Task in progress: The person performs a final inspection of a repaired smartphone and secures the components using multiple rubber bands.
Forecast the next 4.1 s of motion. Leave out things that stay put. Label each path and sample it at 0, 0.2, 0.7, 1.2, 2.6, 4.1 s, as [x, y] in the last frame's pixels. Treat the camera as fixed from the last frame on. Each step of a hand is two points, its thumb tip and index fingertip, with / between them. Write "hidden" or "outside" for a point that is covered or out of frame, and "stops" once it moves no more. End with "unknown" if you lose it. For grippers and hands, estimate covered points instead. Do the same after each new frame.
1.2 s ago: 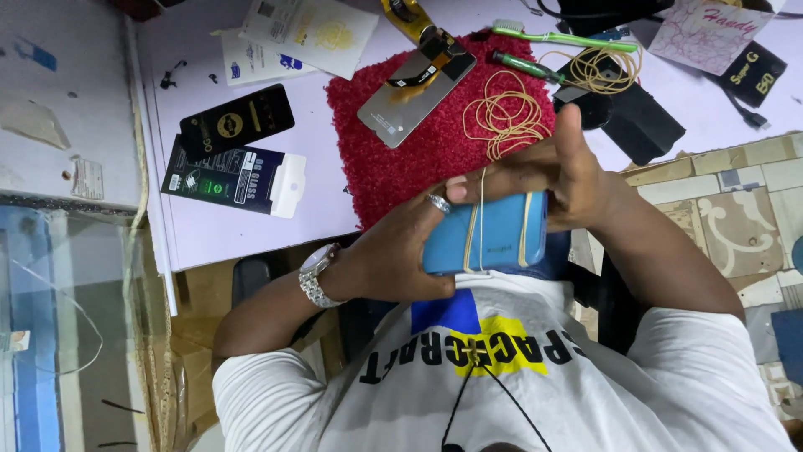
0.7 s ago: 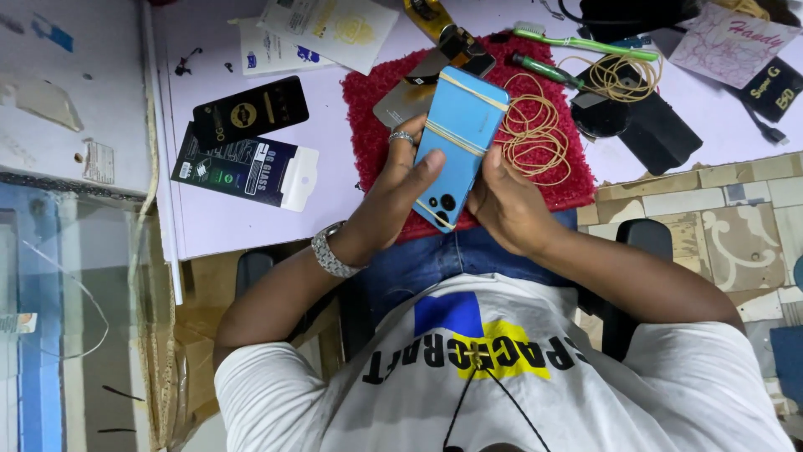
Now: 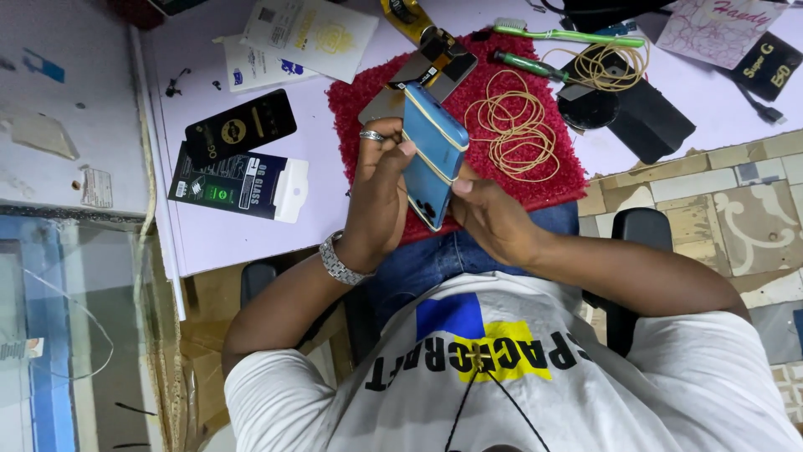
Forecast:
blue smartphone: [433, 156] [432, 156] [432, 158] [431, 138] [437, 162] [424, 159]
tan rubber band: hidden hidden hidden hidden [569, 75] [442, 154]
left hand: [411, 145]/[410, 131] [408, 147]/[407, 133] [414, 160]/[409, 136] [475, 207]/[418, 111] [440, 207]/[434, 138] [433, 206]/[434, 132]
right hand: [458, 178]/[420, 144] [458, 178]/[418, 141] [449, 189]/[423, 144] [442, 173]/[418, 127] [576, 42]/outside [460, 184]/[472, 92]

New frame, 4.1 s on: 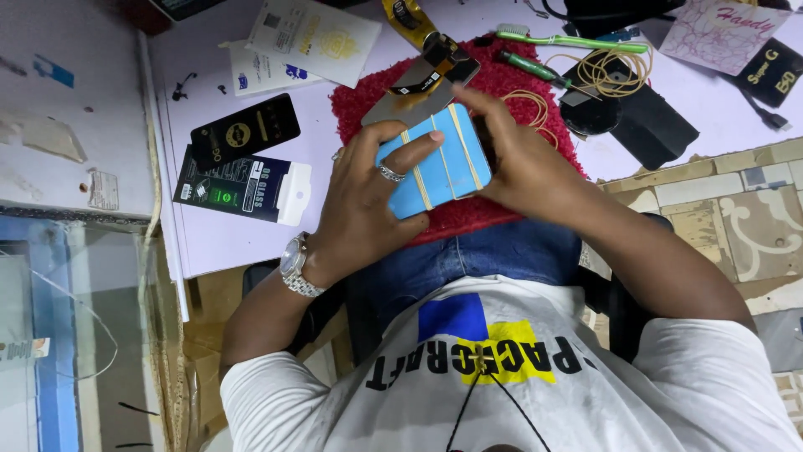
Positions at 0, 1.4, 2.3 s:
blue smartphone: [424, 163] [360, 142] [446, 196]
tan rubber band: [443, 158] [453, 160] [462, 180]
left hand: [433, 210]/[434, 137] [381, 197]/[355, 111] [451, 220]/[469, 184]
right hand: [460, 189]/[472, 97] [495, 225]/[469, 200] [466, 176]/[470, 152]

